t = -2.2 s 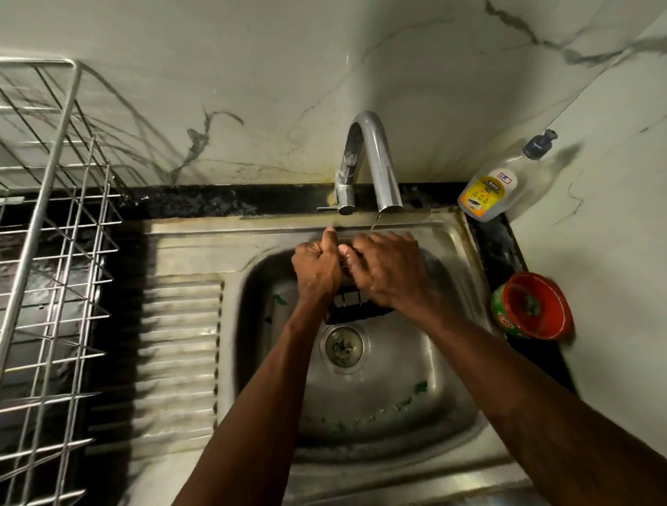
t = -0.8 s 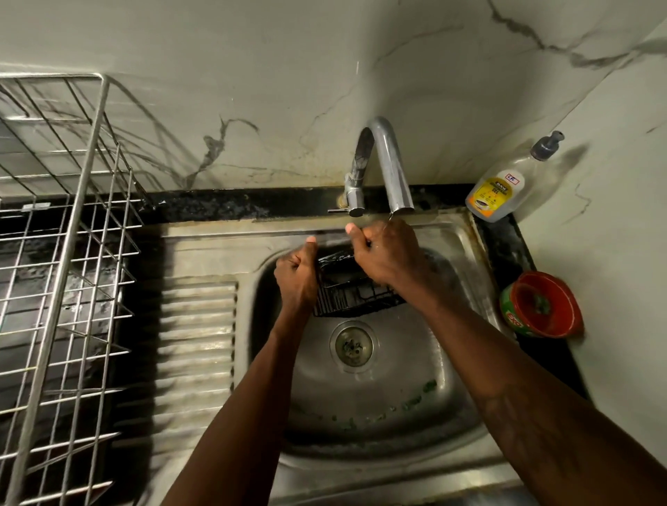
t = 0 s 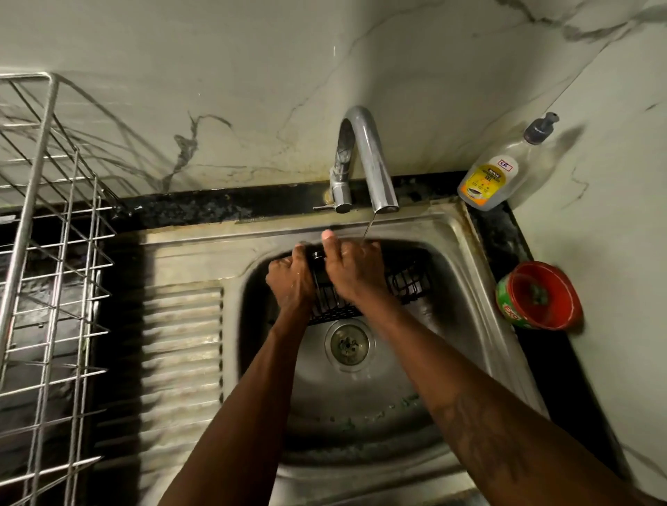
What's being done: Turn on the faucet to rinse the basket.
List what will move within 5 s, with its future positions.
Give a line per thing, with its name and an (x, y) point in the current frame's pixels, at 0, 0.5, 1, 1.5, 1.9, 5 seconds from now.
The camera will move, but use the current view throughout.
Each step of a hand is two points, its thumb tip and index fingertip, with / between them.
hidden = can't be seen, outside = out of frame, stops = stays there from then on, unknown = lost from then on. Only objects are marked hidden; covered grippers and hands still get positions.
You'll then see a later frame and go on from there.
black wire basket: (360, 288) (349, 288) (345, 291) (341, 292) (350, 292) (356, 304)
left hand: (298, 244)/(304, 259) (284, 253)/(286, 272) (285, 260)/(288, 279) (283, 262)/(289, 272) (323, 249)/(317, 278) unknown
right hand: (328, 233)/(330, 262) (363, 225)/(362, 267) (381, 240)/(389, 268) (345, 245)/(358, 273) (364, 243)/(380, 274) (299, 252)/(333, 257)

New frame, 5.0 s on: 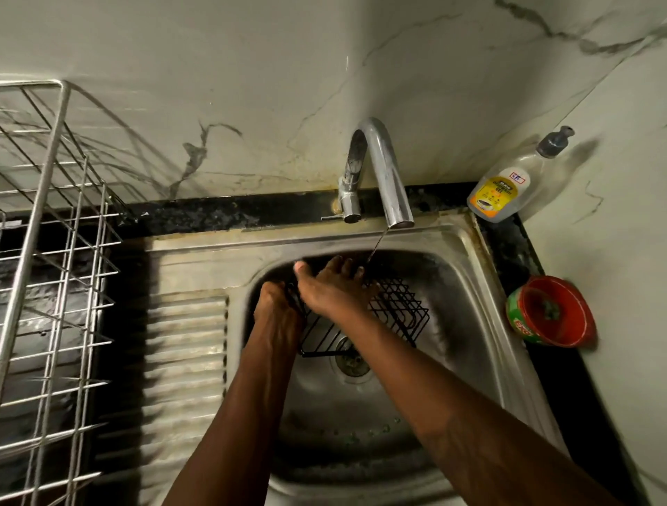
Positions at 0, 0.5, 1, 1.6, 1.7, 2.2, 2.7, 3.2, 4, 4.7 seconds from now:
black wire basket: (363, 315) (349, 306) (355, 316) (357, 320) (352, 317) (359, 322) (359, 320) (351, 315) (353, 318) (374, 314)
right hand: (306, 261)/(340, 267) (334, 271)/(356, 274) (328, 272)/(354, 267) (331, 265)/(361, 260) (366, 265)/(391, 268) (338, 269)/(357, 261) (357, 272)/(388, 275) (349, 266)/(377, 272) (363, 277)/(369, 268) (414, 274)/(408, 294)

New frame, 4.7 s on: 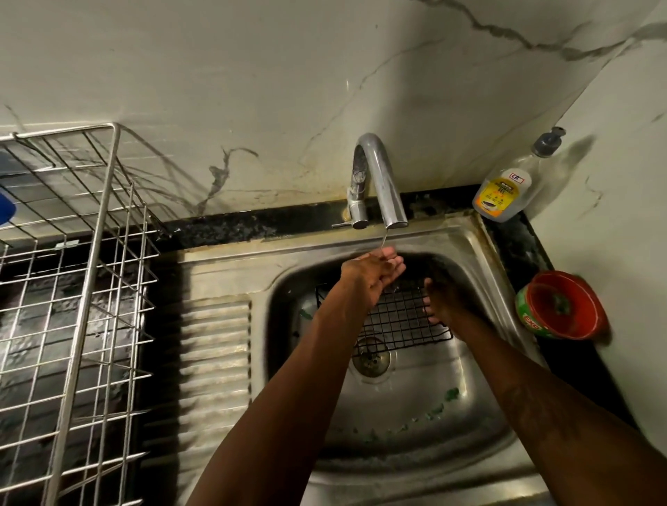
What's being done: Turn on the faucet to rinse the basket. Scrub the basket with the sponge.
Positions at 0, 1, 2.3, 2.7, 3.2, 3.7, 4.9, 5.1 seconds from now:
small green sponge: (562, 304) (562, 304) hidden hidden (534, 276) (387, 288) (379, 282) (337, 295)
left hand: (389, 263)/(394, 254) (349, 235)/(352, 232) (515, 294)/(523, 290) (535, 316)/(544, 308) (471, 303)/(473, 301) (327, 300)/(327, 299) (327, 323)/(329, 325) (325, 318)/(323, 321)
right hand: (425, 276)/(421, 295) (407, 282)/(408, 268) (553, 293)/(567, 295) (537, 314)/(540, 309) (545, 290)/(540, 284) (390, 294)/(389, 282) (376, 293)/(375, 295) (333, 306)/(342, 311)

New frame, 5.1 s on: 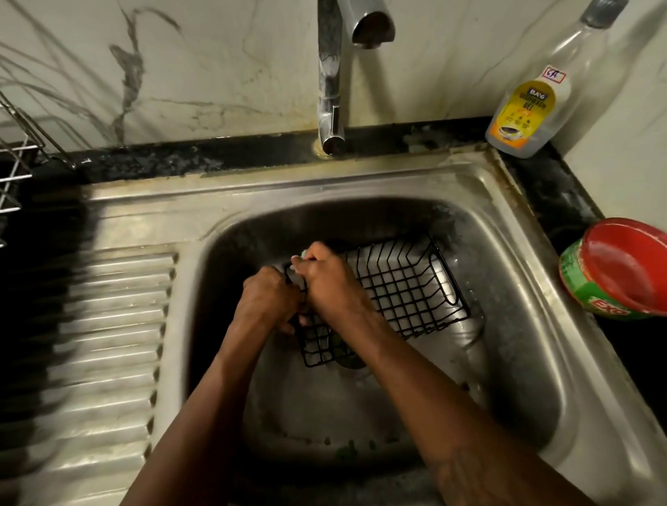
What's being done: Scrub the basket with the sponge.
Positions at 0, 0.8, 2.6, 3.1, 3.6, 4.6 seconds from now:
black wire basket: (377, 298) (362, 302) hidden (383, 297) (383, 298) (377, 301)
small green sponge: (305, 256) (370, 248) hidden (317, 283) (313, 265) (378, 238)
left hand: (291, 288)/(289, 293) (285, 303)/(287, 307) unknown
right hand: (299, 268)/(311, 275) (362, 248)/(365, 240) unknown

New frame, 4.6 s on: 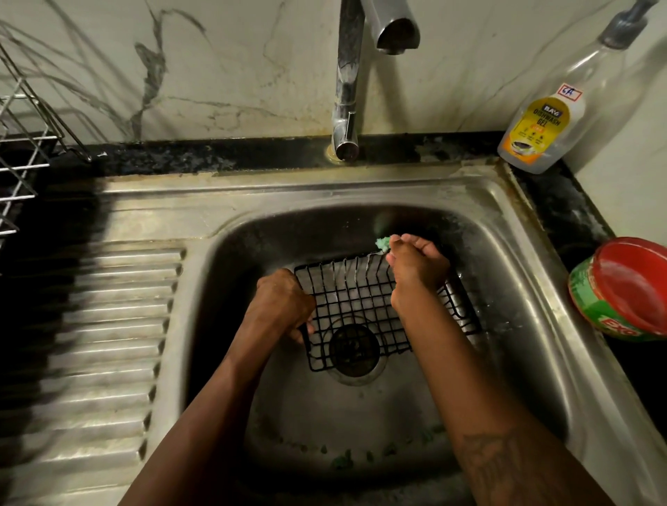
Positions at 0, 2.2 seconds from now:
small green sponge: (385, 245) (331, 289)
right hand: (392, 243)/(400, 240) (331, 294)/(327, 288)

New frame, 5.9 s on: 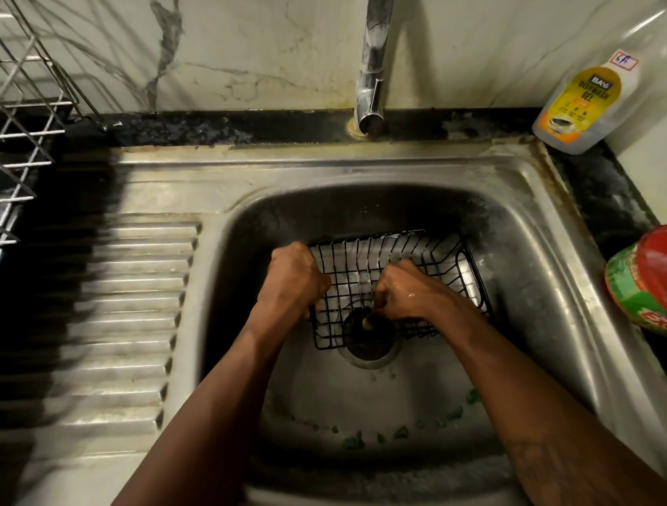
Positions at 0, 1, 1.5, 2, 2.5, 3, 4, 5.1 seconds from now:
black wire basket: (394, 289) (384, 290) (386, 288) (386, 287) (386, 291) (408, 291) (382, 287) (402, 286)
small green sponge: (381, 295) (394, 281) (400, 266) (412, 256) hidden hidden hidden hidden
left hand: (319, 276)/(317, 282) (315, 278)/(314, 283) (314, 281)/(314, 286) (315, 278)/(311, 281) (306, 283)/(309, 289) (320, 279)/(320, 290) (315, 279)/(314, 288) (319, 273)/(313, 276)
right hand: (374, 323)/(384, 317) (399, 286)/(395, 289) (410, 275)/(405, 272) (426, 251)/(420, 253) (435, 254)/(429, 253) (330, 290)/(328, 296) (429, 268)/(424, 263) (323, 303)/(325, 304)

